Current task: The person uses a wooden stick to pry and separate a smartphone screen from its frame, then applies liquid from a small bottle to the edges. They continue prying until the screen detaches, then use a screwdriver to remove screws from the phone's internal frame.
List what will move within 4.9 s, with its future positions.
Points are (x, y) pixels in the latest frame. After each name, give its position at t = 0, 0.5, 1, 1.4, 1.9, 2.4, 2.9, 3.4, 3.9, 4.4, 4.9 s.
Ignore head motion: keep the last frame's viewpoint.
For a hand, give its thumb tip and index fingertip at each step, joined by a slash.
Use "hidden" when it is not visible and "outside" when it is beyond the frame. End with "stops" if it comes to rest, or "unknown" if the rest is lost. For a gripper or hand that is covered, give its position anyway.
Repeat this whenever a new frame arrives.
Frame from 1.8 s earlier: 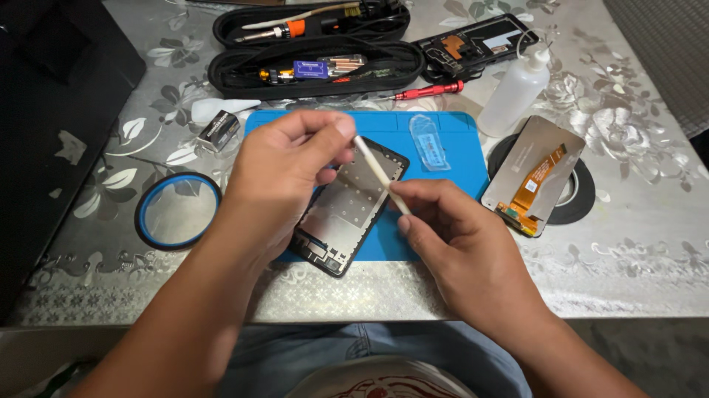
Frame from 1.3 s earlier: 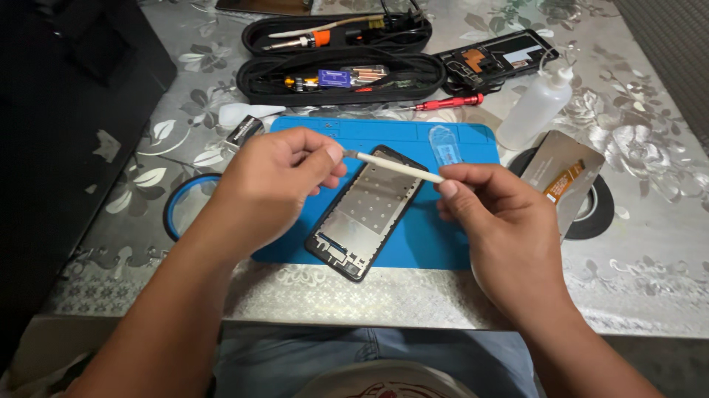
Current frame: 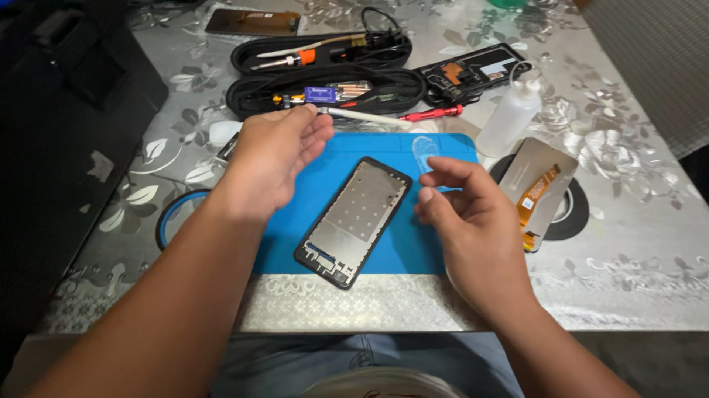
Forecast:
white-handled craft knife: (363, 116) (376, 128) stops
clear plastic blade case: (427, 154) (427, 154) (427, 154) (430, 145) (403, 126) (407, 136) (388, 138) stops
metal razor blade: hidden (450, 217) (445, 214) (442, 219) (442, 218) (445, 195) (416, 141) stops
phone screen with orange flex cable: (538, 190) (538, 190) (538, 190) (538, 190) (538, 190) (538, 190) (538, 190) (538, 190) (570, 169) (571, 111) (565, 108)
flat black tape roll: (547, 202) (547, 202) (547, 202) (547, 202) (547, 202) (547, 202) (547, 202) (547, 202) (547, 202) (547, 202) (575, 200)
left hand: (310, 107)/(321, 114) (316, 118)/(326, 124) (417, 174)/(434, 162) (431, 195)/(443, 184) (388, 131)/(393, 120) (385, 137)/(389, 125) (379, 162)/(379, 149) (464, 195)/(465, 183) (494, 205)/(494, 190) (502, 170)/(502, 153) (527, 235)/(534, 216)
right hand: (426, 194)/(428, 167) (462, 180)/(462, 160) (451, 221)/(450, 199) (438, 230)/(450, 204) (439, 224)/(446, 203) (438, 189)/(446, 190) (431, 143)/(433, 124) (491, 219)/(510, 189) (530, 224)/(535, 187) (547, 157)/(551, 132) (546, 140)/(549, 128)

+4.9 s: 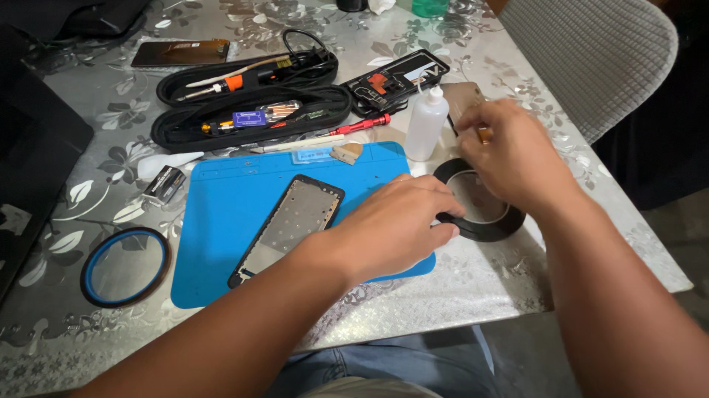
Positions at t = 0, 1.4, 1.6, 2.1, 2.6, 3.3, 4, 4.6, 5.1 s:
phone screen with orange flex cable: (468, 112) (478, 125) stops
red and black screwdriver: (284, 124) (284, 124) (284, 124) (284, 124) (284, 124) hidden hidden (343, 144) (356, 175)
left hand: (453, 234)/(460, 214) (229, 129)/(224, 108) (219, 127)/(211, 97) (198, 120)/(206, 106) (220, 121)/(225, 107) (297, 137)/(290, 112) (291, 143)/(278, 130) (308, 169)/(337, 156) (284, 196)/(284, 178)
right hand: (465, 141)/(467, 128) (353, 206)/(359, 194) (353, 208)/(357, 196) (353, 210)/(355, 197) (352, 211)/(353, 198) (352, 211)/(352, 200) (353, 186)/(355, 171) (348, 141)/(351, 128) (374, 168)/(369, 168)

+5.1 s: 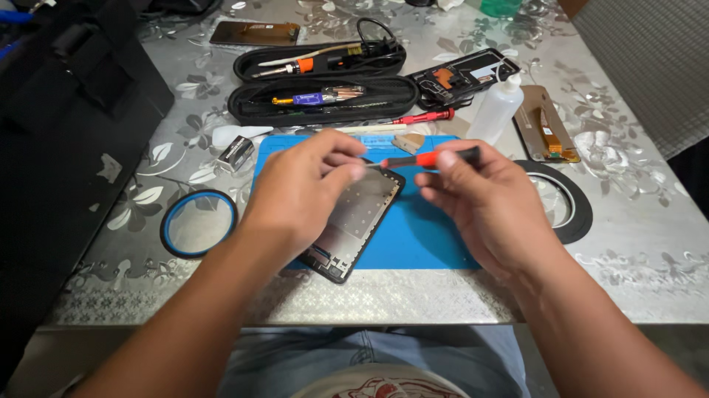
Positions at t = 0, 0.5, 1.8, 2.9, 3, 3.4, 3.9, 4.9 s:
black phone frame with metal plate: (352, 222) (372, 210) (385, 209) stops
red and black screwdriver: (427, 160) (478, 165) (456, 212) (456, 214) (456, 214) (450, 215) (442, 215) (436, 207)
left hand: (357, 172)/(356, 155) (375, 252)/(350, 161) (392, 239)/(381, 180) (393, 238)/(382, 180) (393, 238)/(382, 180) (393, 239)/(382, 181) stops
right hand: (449, 154)/(442, 154) (502, 156)/(496, 160) (437, 215)/(442, 202) (438, 214)/(445, 207) (435, 214)/(442, 207) (431, 216)/(437, 207) (426, 215)/(433, 207) (421, 209)/(428, 200)

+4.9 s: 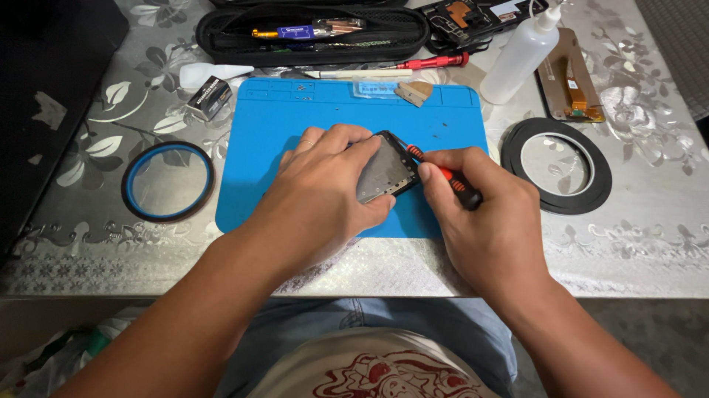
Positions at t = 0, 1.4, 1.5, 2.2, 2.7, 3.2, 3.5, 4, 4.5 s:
black phone frame with metal plate: (379, 174) (369, 178) (369, 178) (371, 175) (378, 173) (383, 166) (378, 158) (382, 159) (384, 159)
red and black screwdriver: (440, 171) (461, 211) (461, 211) (458, 209) (453, 204) (444, 195) stops
left hand: (390, 207)/(379, 145) (393, 214)/(389, 156) (394, 214)/(390, 154) (395, 209)/(393, 153) (392, 212)/(390, 151) (375, 208)/(376, 148) (381, 204)/(382, 140) stops
right hand: (425, 174)/(433, 164) (447, 206)/(447, 197) (445, 206)/(447, 200) (442, 204)/(447, 194) (438, 201)/(443, 190) (430, 192)/(438, 182) stops

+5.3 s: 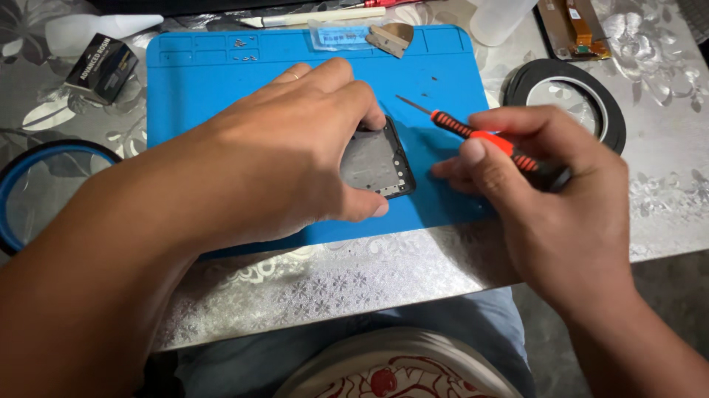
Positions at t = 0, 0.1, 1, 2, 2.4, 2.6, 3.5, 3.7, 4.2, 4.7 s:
black phone frame with metal plate: (369, 161) (369, 161) (324, 173) (367, 168) stops
red and black screwdriver: (485, 140) (496, 139) (530, 118) (480, 184) (468, 194) (461, 200) (485, 170) (487, 168) (505, 130) (506, 117)
left hand: (377, 218)/(364, 130) (372, 218)/(363, 129) (384, 79)/(368, 73) (378, 217)/(375, 119) (382, 214)/(377, 116) (383, 212)/(383, 122) (386, 214)/(374, 119) stops
right hand: (469, 148)/(469, 130) (475, 143)/(483, 127) (519, 117)/(537, 94) (433, 172)/(456, 161) (426, 180)/(445, 171) (424, 187)/(441, 176) (443, 162)/(453, 157) (444, 162)/(457, 156) (461, 137)/(468, 118) (464, 122)/(470, 109)

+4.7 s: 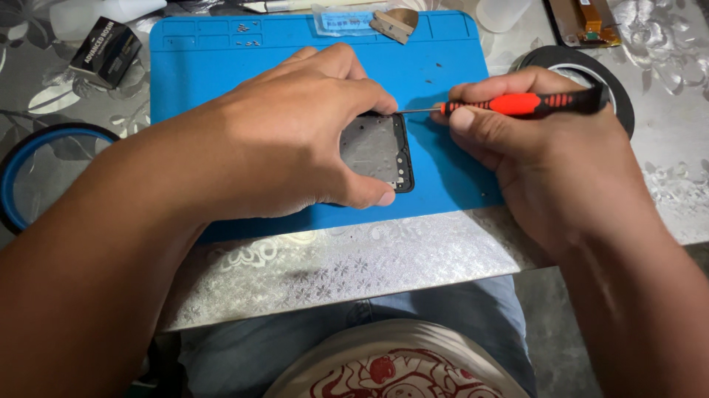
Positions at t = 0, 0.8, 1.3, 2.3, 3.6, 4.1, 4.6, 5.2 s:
black phone frame with metal plate: (369, 150) (354, 152) (334, 160) (334, 160) (334, 162) (322, 162) (327, 161) (357, 156)
red and black screwdriver: (511, 105) (499, 93) (491, 91) (486, 91) (481, 88) (475, 85) (464, 87) (494, 135)
left hand: (387, 204)/(382, 105) (388, 178)/(376, 107) (367, 112)/(366, 103) (363, 113)/(364, 104) (365, 111)/(366, 102) (361, 101)/(368, 85) (347, 98)/(355, 76) (355, 84)/(364, 66)
right hand: (468, 110)/(474, 97) (464, 98)/(463, 88) (451, 99)/(456, 86) (443, 98)/(451, 89) (436, 100)/(443, 87) (433, 95)/(439, 81) (420, 101)/(426, 84) (444, 133)/(447, 114)

